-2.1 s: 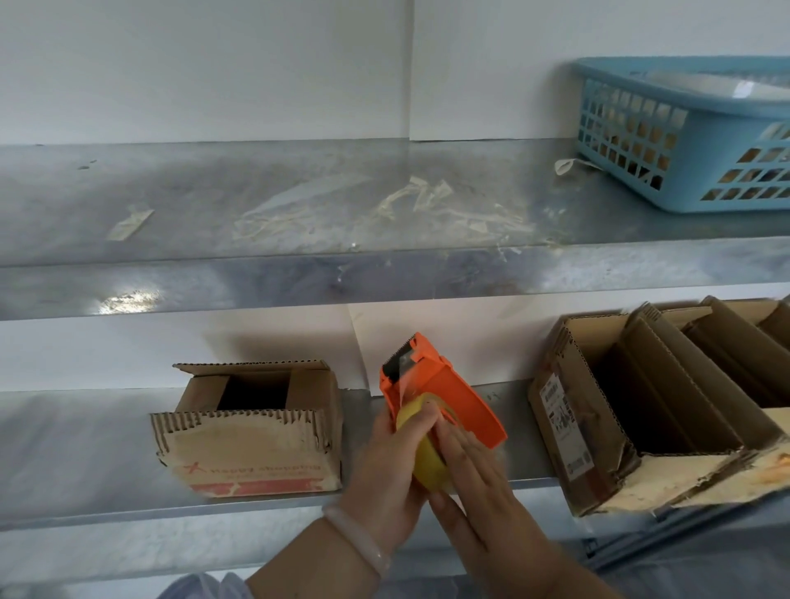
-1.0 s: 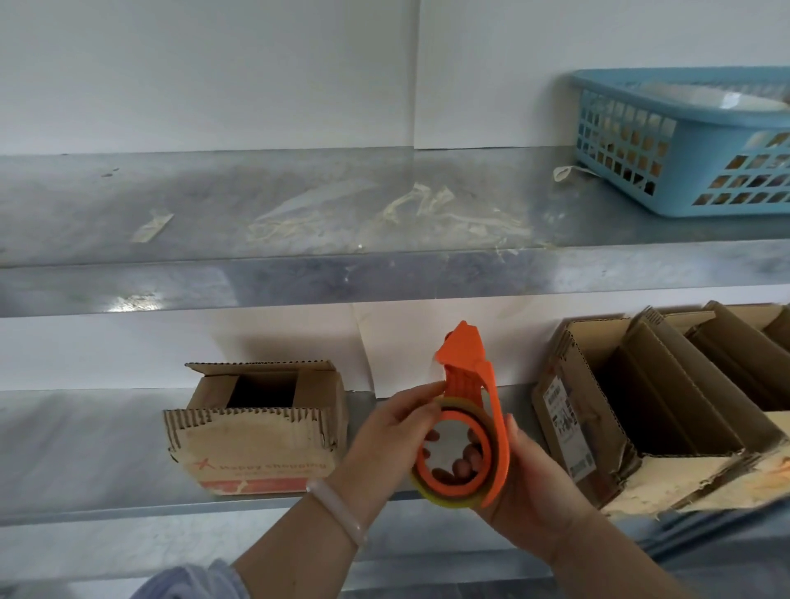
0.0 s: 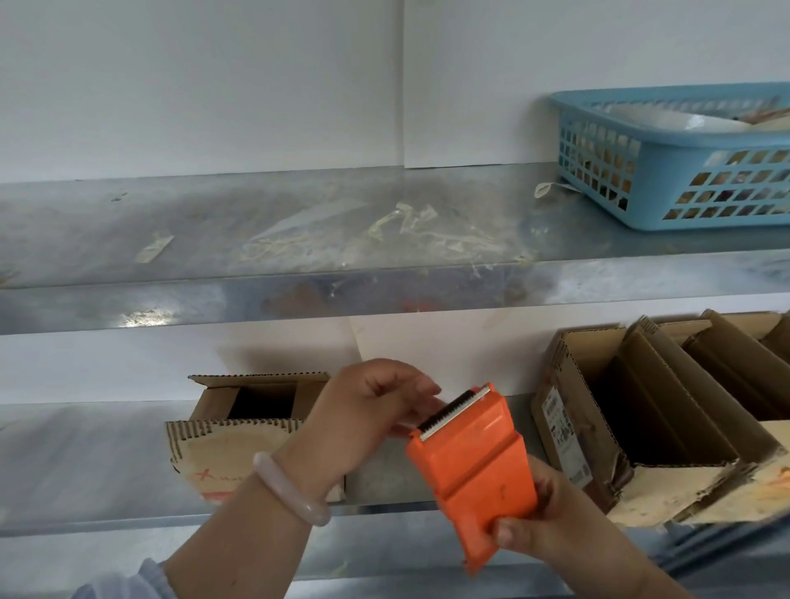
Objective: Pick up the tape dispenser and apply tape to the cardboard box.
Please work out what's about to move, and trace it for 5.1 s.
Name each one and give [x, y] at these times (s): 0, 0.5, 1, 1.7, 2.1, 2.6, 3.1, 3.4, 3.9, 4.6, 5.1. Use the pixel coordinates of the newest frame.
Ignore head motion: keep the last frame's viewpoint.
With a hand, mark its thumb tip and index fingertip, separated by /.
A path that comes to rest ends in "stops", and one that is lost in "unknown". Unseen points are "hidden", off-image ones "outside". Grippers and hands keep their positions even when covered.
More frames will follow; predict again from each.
orange tape dispenser with tape roll: [475, 469] [470, 459] [476, 451] [475, 441] [479, 440] [495, 433] [479, 435] [477, 434] [441, 469] [425, 466] [430, 440]
left hand: [428, 380]/[437, 391] [452, 421]/[467, 387] [441, 419]/[455, 397] [440, 411]/[452, 409] [450, 410]/[464, 397] [461, 412]/[472, 409] [459, 398]/[465, 404] [463, 384]/[471, 393] [438, 347]/[431, 364] [371, 410]/[373, 394] [448, 518]/[435, 447]
right hand: [490, 539]/[460, 466] [472, 493]/[486, 458] [478, 487]/[511, 411] [462, 485]/[487, 403] [459, 489]/[492, 406] [480, 461]/[512, 409] [455, 476]/[490, 401] [449, 477]/[486, 400] [441, 518]/[479, 414] [429, 499]/[446, 406] [421, 462]/[427, 409]

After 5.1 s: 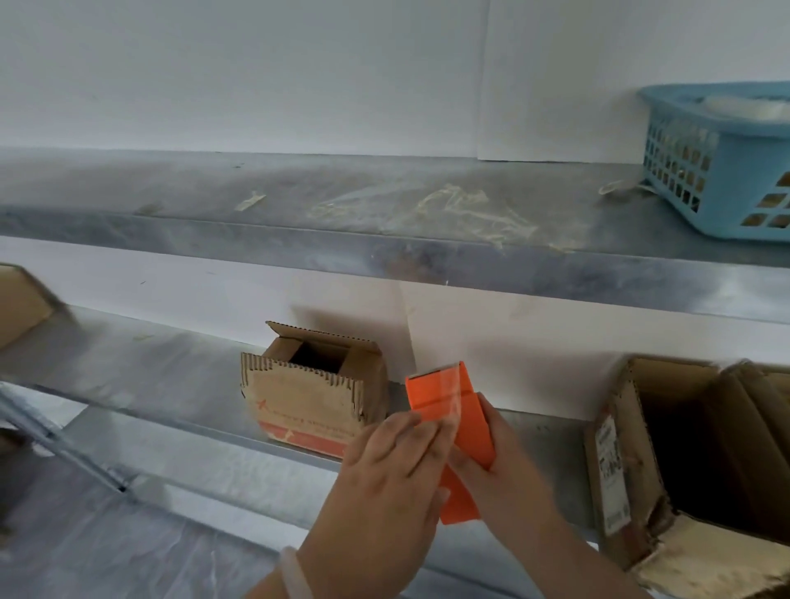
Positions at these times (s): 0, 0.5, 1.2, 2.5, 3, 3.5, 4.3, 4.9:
orange tape dispenser with tape roll: [454, 426] [419, 400] [378, 379] [381, 361] [403, 376] [379, 366] [313, 335] [333, 333]
small cardboard box with red print: [314, 393] [314, 393] [314, 393] [314, 393] [314, 393] [347, 409] [345, 414] [373, 423]
left hand: [447, 493]/[451, 428] [405, 482]/[410, 400] [340, 400]/[362, 378] [357, 458]/[380, 389] [287, 399]/[314, 378] [290, 368]/[302, 322] [300, 358]/[308, 356] [337, 375]/[338, 370]
right hand: [440, 443]/[458, 397] [404, 411]/[436, 359] [358, 380]/[391, 340] [365, 370]/[410, 328] [398, 396]/[430, 338] [372, 398]/[413, 330] [316, 344]/[325, 304] [327, 336]/[332, 311]

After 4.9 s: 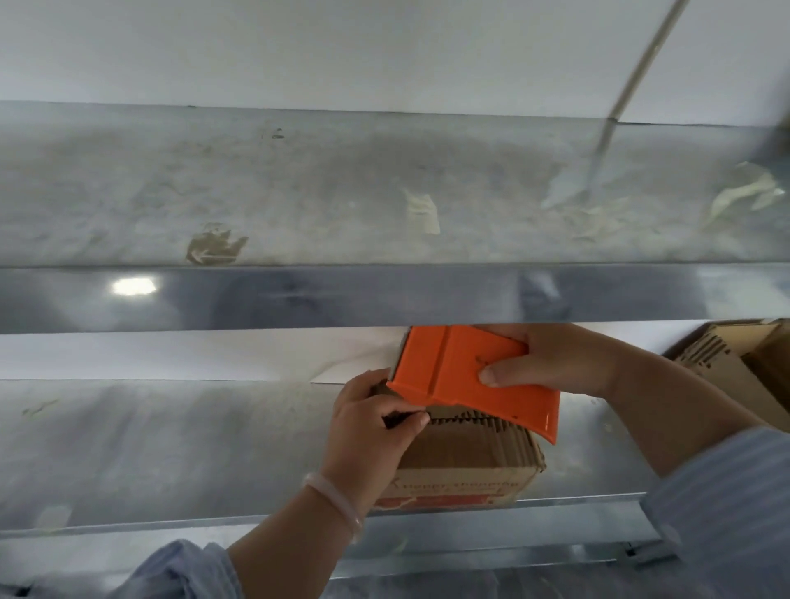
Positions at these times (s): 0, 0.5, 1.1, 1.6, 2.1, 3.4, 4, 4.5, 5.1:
orange tape dispenser with tape roll: [473, 375] [584, 383] [583, 397] [587, 403] [578, 405] [578, 403] [592, 405] [662, 398] [747, 390]
small cardboard box with red print: [457, 450] [581, 455] [580, 458] [567, 460] [567, 460] [567, 460] [565, 457] [515, 431] [530, 436]
left hand: [426, 411]/[426, 405] [525, 406]/[520, 387] [525, 400]/[511, 397] [418, 371]/[435, 376] [431, 422]/[435, 423] [495, 452]/[485, 367] [511, 469]/[498, 382] [452, 466]/[450, 373] [480, 474]/[484, 371]
right hand: [478, 385]/[447, 341] [593, 386]/[552, 359] [575, 394]/[541, 368] [599, 396]/[536, 372] [589, 400]/[534, 380] [585, 398]/[529, 375] [596, 403]/[539, 381] unknown

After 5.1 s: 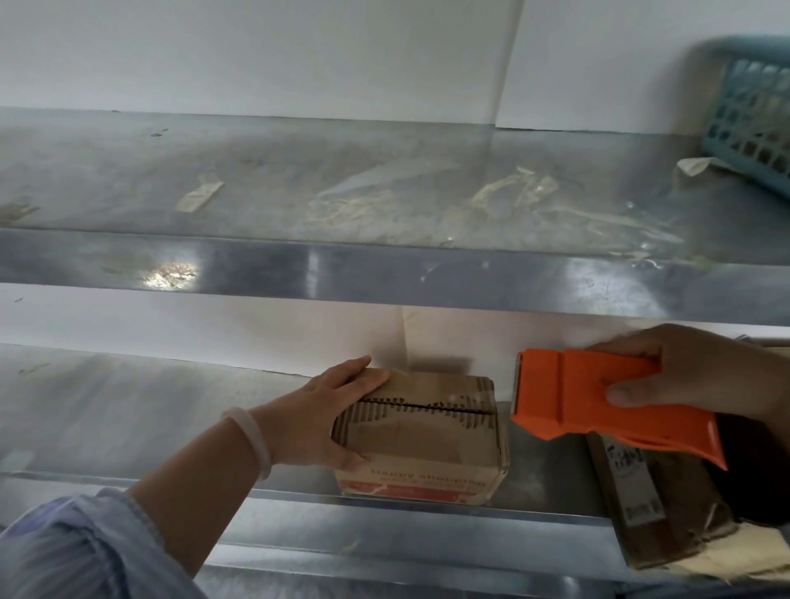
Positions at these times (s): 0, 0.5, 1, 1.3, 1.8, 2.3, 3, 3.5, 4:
orange tape dispenser with tape roll: [611, 403] [591, 410] [519, 394] [481, 399] [461, 392] [485, 369] [477, 370] [453, 379] [440, 395]
small cardboard box with red print: [421, 435] [430, 441] [417, 451] [417, 451] [417, 451] [417, 451] [419, 444] [418, 448] [429, 458]
left hand: [367, 466]/[391, 368] [438, 418]/[438, 351] [412, 380]/[418, 388] [361, 361]/[365, 373] [325, 362]/[333, 363] [357, 374]/[376, 376] [370, 398]/[363, 382] [371, 398]/[375, 390] [320, 391]/[331, 376]
right hand: [586, 409]/[580, 390] [621, 420]/[555, 371] [549, 407]/[494, 354] [493, 407]/[455, 352] [494, 381]/[461, 347] [510, 356]/[476, 316] [498, 354]/[467, 329] [471, 366]/[443, 338] [456, 373]/[432, 352]

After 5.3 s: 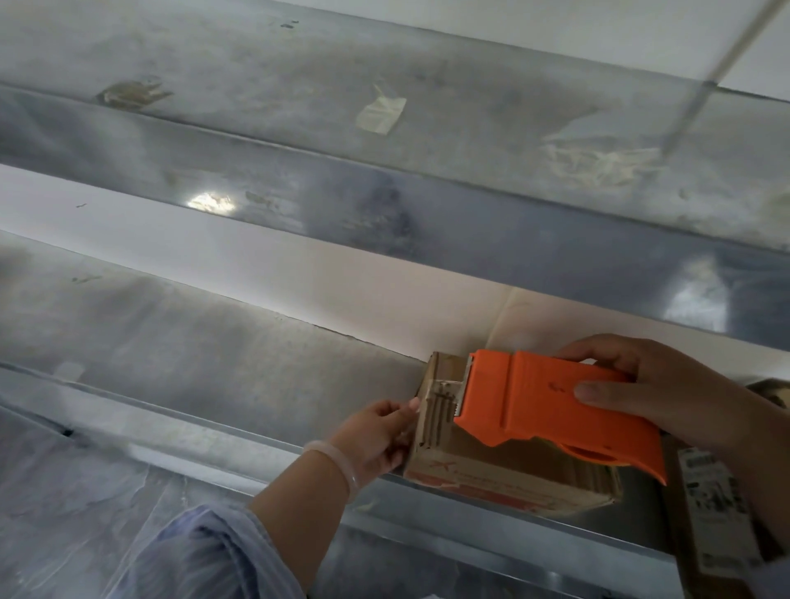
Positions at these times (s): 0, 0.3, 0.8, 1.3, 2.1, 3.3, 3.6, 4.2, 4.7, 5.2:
orange tape dispenser with tape roll: [555, 408] [558, 411] [562, 416] [563, 412] [563, 410] [676, 433] [758, 430] [766, 442] [769, 436] [742, 429]
left hand: [421, 404]/[417, 420] [423, 420]/[421, 419] [416, 366]/[414, 350] [453, 417]/[465, 354] [483, 456]/[477, 355] [482, 455]/[478, 351] [488, 453]/[472, 351] [464, 388]/[481, 364] [474, 342]/[459, 354] [421, 346]/[433, 356]
right hand: [603, 411]/[545, 361] [590, 406]/[546, 362] [590, 402]/[547, 358] [583, 399]/[548, 356] [584, 394]/[550, 357] [720, 423]/[640, 369] outside/[697, 380] outside/[730, 379] outside/[736, 365] outside/[712, 357]

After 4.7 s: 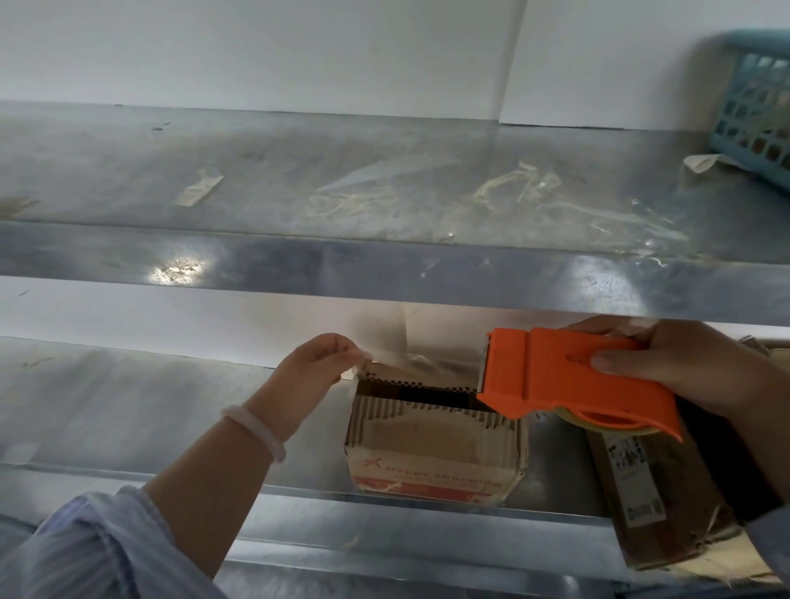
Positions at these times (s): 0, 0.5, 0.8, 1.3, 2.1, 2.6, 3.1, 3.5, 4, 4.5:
orange tape dispenser with tape roll: [575, 379] [551, 377] [503, 373] [467, 377] [462, 384] [463, 383] [463, 381] [462, 406] [462, 387] [464, 387]
left hand: [371, 351]/[364, 364] [336, 365]/[347, 370] [280, 339]/[294, 350] [262, 356]/[274, 364] [274, 376]/[281, 385] [268, 354]/[277, 360] [271, 353]/[280, 360] [275, 361]/[283, 366] [275, 362]/[284, 368] [283, 355]/[291, 361]
right hand: [616, 382]/[561, 329] [602, 373]/[538, 326] [536, 369]/[492, 323] [483, 358]/[457, 329] [451, 368]/[444, 340] unknown

